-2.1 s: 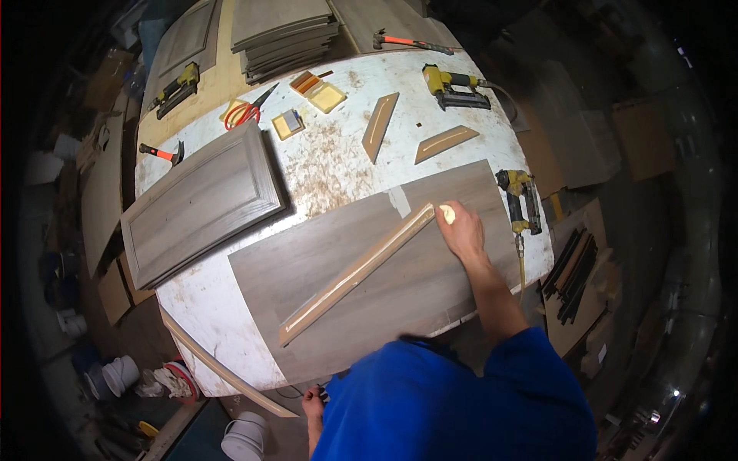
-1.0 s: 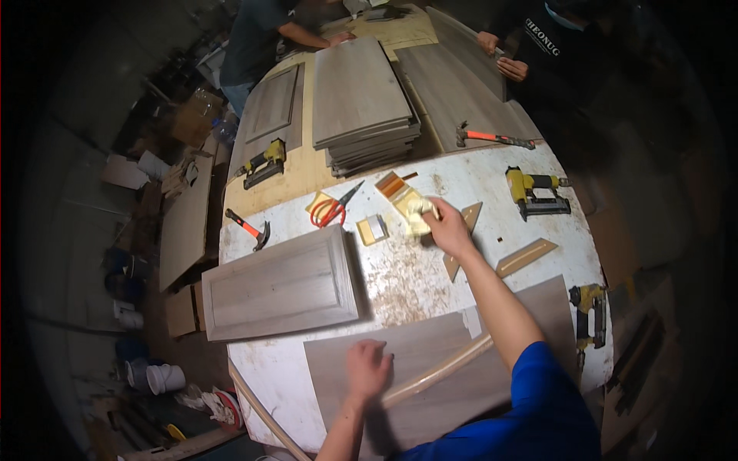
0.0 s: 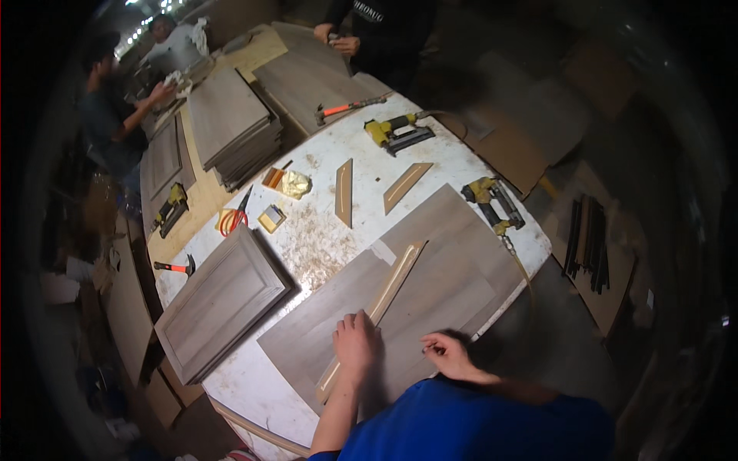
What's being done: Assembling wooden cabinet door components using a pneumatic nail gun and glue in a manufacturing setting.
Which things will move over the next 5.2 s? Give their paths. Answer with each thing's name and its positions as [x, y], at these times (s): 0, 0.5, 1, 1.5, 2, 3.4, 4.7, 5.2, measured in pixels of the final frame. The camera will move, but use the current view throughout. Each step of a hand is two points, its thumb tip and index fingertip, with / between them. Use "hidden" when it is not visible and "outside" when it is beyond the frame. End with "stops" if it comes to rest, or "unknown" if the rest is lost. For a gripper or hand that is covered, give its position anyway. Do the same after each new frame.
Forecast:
long mitered wooden strip: [377, 313] [433, 348] [391, 325] [391, 300] [395, 285] [372, 292] [384, 297] [384, 297]
short mitered wooden strip: [344, 191] [344, 191] [344, 191] [344, 191] [344, 191] [344, 191] [344, 191] [367, 193]
left hand: [381, 330]/[361, 309] [418, 370]/[415, 348] [388, 330]/[399, 306] [383, 330]/[379, 301] [375, 315]/[368, 290] [295, 348]/[286, 347] [350, 276]/[338, 268] [365, 223]/[359, 226]
right hand: [425, 352]/[422, 341] [460, 332]/[442, 305] [426, 293]/[416, 301] [447, 250]/[449, 240] [442, 248]/[444, 234] [453, 232]/[451, 226] [452, 241]/[450, 234] [458, 241]/[459, 222]

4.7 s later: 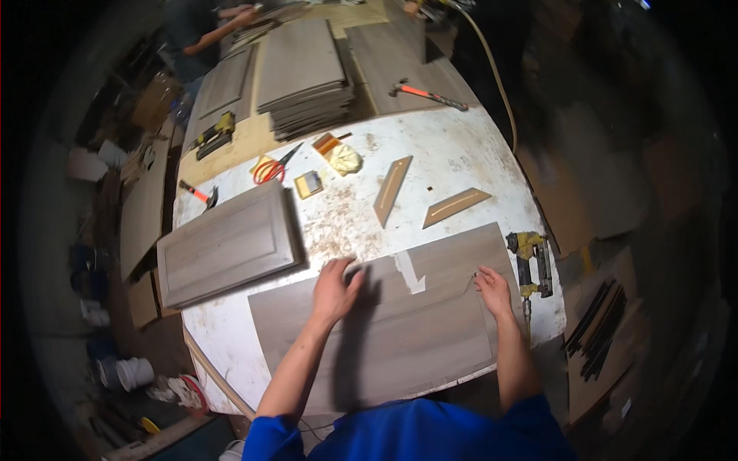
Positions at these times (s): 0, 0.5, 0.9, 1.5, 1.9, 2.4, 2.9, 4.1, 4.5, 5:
long mitered wooden strip: [386, 307] [386, 307] [386, 307] [371, 305] [373, 310] [375, 307] [374, 313] [372, 302] stops
long mitered wooden strip: [225, 386] hidden hidden hidden hidden hidden hidden [228, 389] [347, 399] [413, 362]
short mitered wooden strip: [392, 190] [408, 198] [457, 348] [474, 314] [472, 315] [474, 308] [478, 313] stops
left hand: [360, 274]/[352, 261] [398, 226]/[390, 225] [435, 343]/[439, 364] [443, 304]/[445, 280] [444, 306]/[444, 282] [445, 307]/[447, 282] [446, 305]/[448, 278] [254, 403]/[243, 400] [316, 435]/[313, 410] [371, 439]/[368, 414]
right hand: [475, 277]/[476, 268] [482, 283]/[490, 265] [462, 357]/[462, 333] [464, 333]/[481, 314] [462, 334]/[479, 313] [457, 304]/[469, 284] [455, 301]/[470, 281] [352, 402]/[346, 394] [348, 404]/[347, 373] [355, 433]/[360, 388]

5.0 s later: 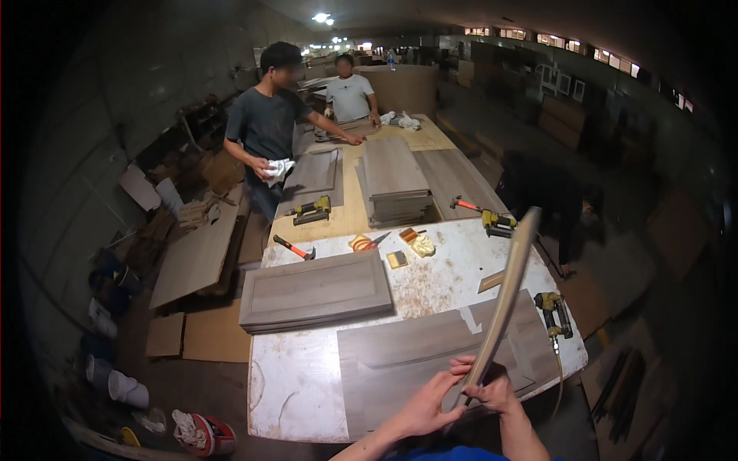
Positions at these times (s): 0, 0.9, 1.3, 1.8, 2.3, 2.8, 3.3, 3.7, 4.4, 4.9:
long mitered wooden strip: [503, 311] [446, 417] [448, 416] [452, 412] [450, 412] [453, 411] [455, 413] [447, 416] stops
short mitered wooden strip: [494, 280] [494, 280] [494, 280] [494, 280] [494, 280] [494, 280] [494, 280] [482, 280] [494, 392] [361, 390]
left hand: [466, 405]/[467, 379] [422, 433]/[423, 413] [433, 427]/[433, 408] [443, 424]/[443, 404] [438, 424]/[442, 403] [441, 419]/[443, 400] [444, 416]/[435, 400] [433, 426]/[422, 418] [465, 398]/[475, 378] [380, 404]/[358, 397]
right hand: [459, 392]/[461, 358] [516, 401]/[519, 408] [515, 391]/[512, 403] [514, 387]/[512, 398] [514, 386]/[511, 396] [516, 383]/[512, 394] [511, 322]/[513, 316] [492, 285]/[482, 275] [477, 388]/[456, 391] [390, 364]/[380, 351]

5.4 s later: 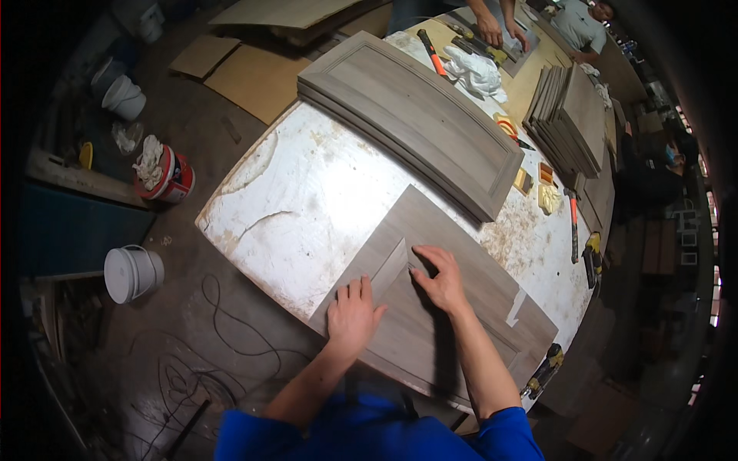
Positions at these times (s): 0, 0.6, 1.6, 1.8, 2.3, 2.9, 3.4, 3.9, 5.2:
long mitered wooden strip: [479, 307] [474, 301] [477, 303] [477, 307] [471, 322] [486, 339] [496, 351] stops
long mitered wooden strip: [409, 365] [409, 365] [424, 366] [428, 365] [418, 375] [438, 398] [444, 402] stops
short mitered wooden strip: [519, 366] [519, 366] [509, 380] [507, 379] [495, 389] [491, 388] [493, 378] stops
short mitered wooden strip: [378, 280] [379, 274] [381, 293] [370, 291] [353, 293] [390, 323] [380, 323] [371, 322] [371, 322]
gray wooden door center panel: [436, 332] [436, 332] [448, 331] [450, 332] [442, 346] [460, 368] [474, 377] stops
yellow pneumatic nail gun: [547, 368] [547, 368] [547, 368] [547, 368] [547, 368] [547, 368] [547, 368] [547, 368] [493, 457]
left hand: [383, 309]/[365, 277] [382, 307]/[373, 279] [344, 337]/[355, 307] [336, 324]/[347, 302] [321, 328]/[331, 309] [422, 360]/[438, 358] [469, 397]/[478, 399] [474, 401]/[480, 400] [458, 404]/[476, 401]
right hand: [414, 273]/[417, 250] [414, 274]/[415, 251] [487, 401]/[502, 388] [475, 402]/[490, 389] [463, 410]/[478, 400] [455, 417]/[476, 411] [445, 401]/[451, 407] [451, 400]/[461, 412] [481, 453]/[501, 452]

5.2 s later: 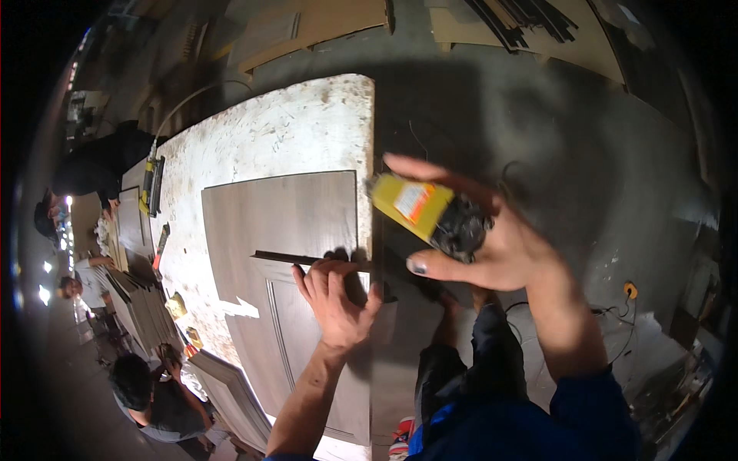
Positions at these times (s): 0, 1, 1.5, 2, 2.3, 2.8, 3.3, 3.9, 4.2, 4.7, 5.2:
long mitered wooden strip: [269, 346] [269, 346] [274, 348] [280, 351] [283, 352] [286, 365] [298, 372] [299, 374] [301, 373] stops
long mitered wooden strip: [359, 375] [359, 375] hidden hidden hidden [325, 421] [332, 417] stops
short mitered wooden strip: [309, 265] [309, 265] [323, 282] [336, 298] [344, 308] [372, 360] [382, 372] [382, 375] [387, 375] [390, 384] [392, 384]
short mitered wooden strip: [334, 433] [334, 433] hidden hidden hidden [270, 417] [272, 410] [273, 413] [274, 412] stops
gray wooden door center panel: [306, 357] [306, 357] [312, 362] [318, 366] [322, 368] [309, 391] [317, 394] [318, 397] stops
yellow pneumatic nail gun: [420, 210] [421, 300] [411, 305] [453, 295] [479, 305] [465, 316] [436, 338] [437, 344] [442, 339] [425, 333] [426, 338]
left hand: [374, 288]/[352, 264] [362, 290]/[340, 266] [334, 278]/[318, 257] [355, 285]/[330, 254] [402, 352]/[394, 341] [347, 323]/[309, 317] [367, 349]/[344, 340] [359, 348]/[342, 343] [368, 346]/[342, 341] [379, 354]/[353, 349] [379, 354]/[354, 351]
right hand: [417, 268]/[402, 157] [425, 329]/[408, 274] [412, 335]/[409, 282] [453, 325]/[448, 275] [479, 329]/[463, 290] [471, 344]/[445, 296] [446, 361]/[413, 322] [445, 370]/[414, 328] [448, 370]/[418, 326] [434, 354]/[400, 321] [437, 356]/[402, 324]

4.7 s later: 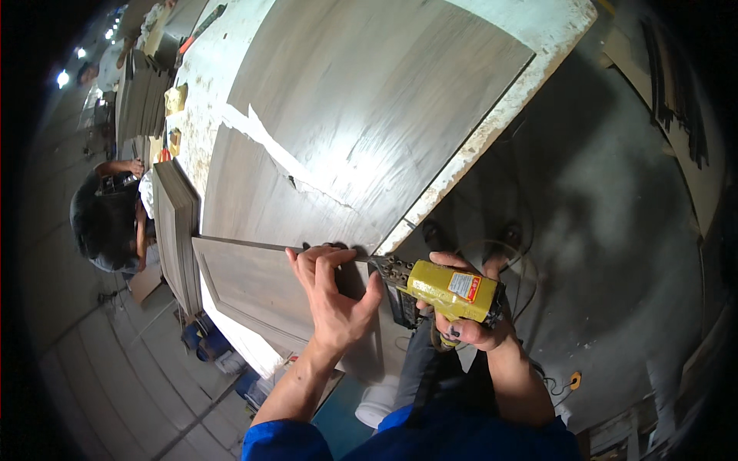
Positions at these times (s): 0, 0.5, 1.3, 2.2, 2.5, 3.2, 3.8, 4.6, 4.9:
long mitered wooden strip: [263, 251] [269, 254] [251, 264] [293, 261] [361, 308] [322, 316] stops
long mitered wooden strip: [277, 338] [284, 336] [254, 363] [251, 351] [258, 348] [228, 219] stops
short mitered wooden strip: [372, 328] [375, 330] [362, 343] [385, 395] [347, 428] [258, 356] stops
short mitered wooden strip: [205, 275] [213, 276] [178, 300] [199, 258] [252, 208] [326, 174] stops
gray wooden door center panel: [272, 294] [277, 295] [256, 310] [276, 308] [310, 323] [274, 275] stops
yellow pneumatic nail gun: [451, 292] [450, 299] [507, 296] [377, 44] [377, 44] [377, 44] [377, 44] [315, 45] [500, 302]
left hand: [375, 279]/[350, 254] [377, 280]/[350, 257] [384, 273]/[355, 250] [344, 371]/[333, 358] [307, 371]/[305, 355] [275, 245]/[273, 221] [374, 208]/[375, 187] [384, 241]/[372, 193] [391, 242]/[374, 192]
right hand: [452, 326]/[431, 258] [454, 331]/[433, 263] [495, 352]/[497, 248] [401, 334]/[403, 315] [374, 346]/[381, 336] [417, 260]/[432, 241] [376, 251]/[408, 227] [329, 108]/outside [465, 343]/[515, 249]

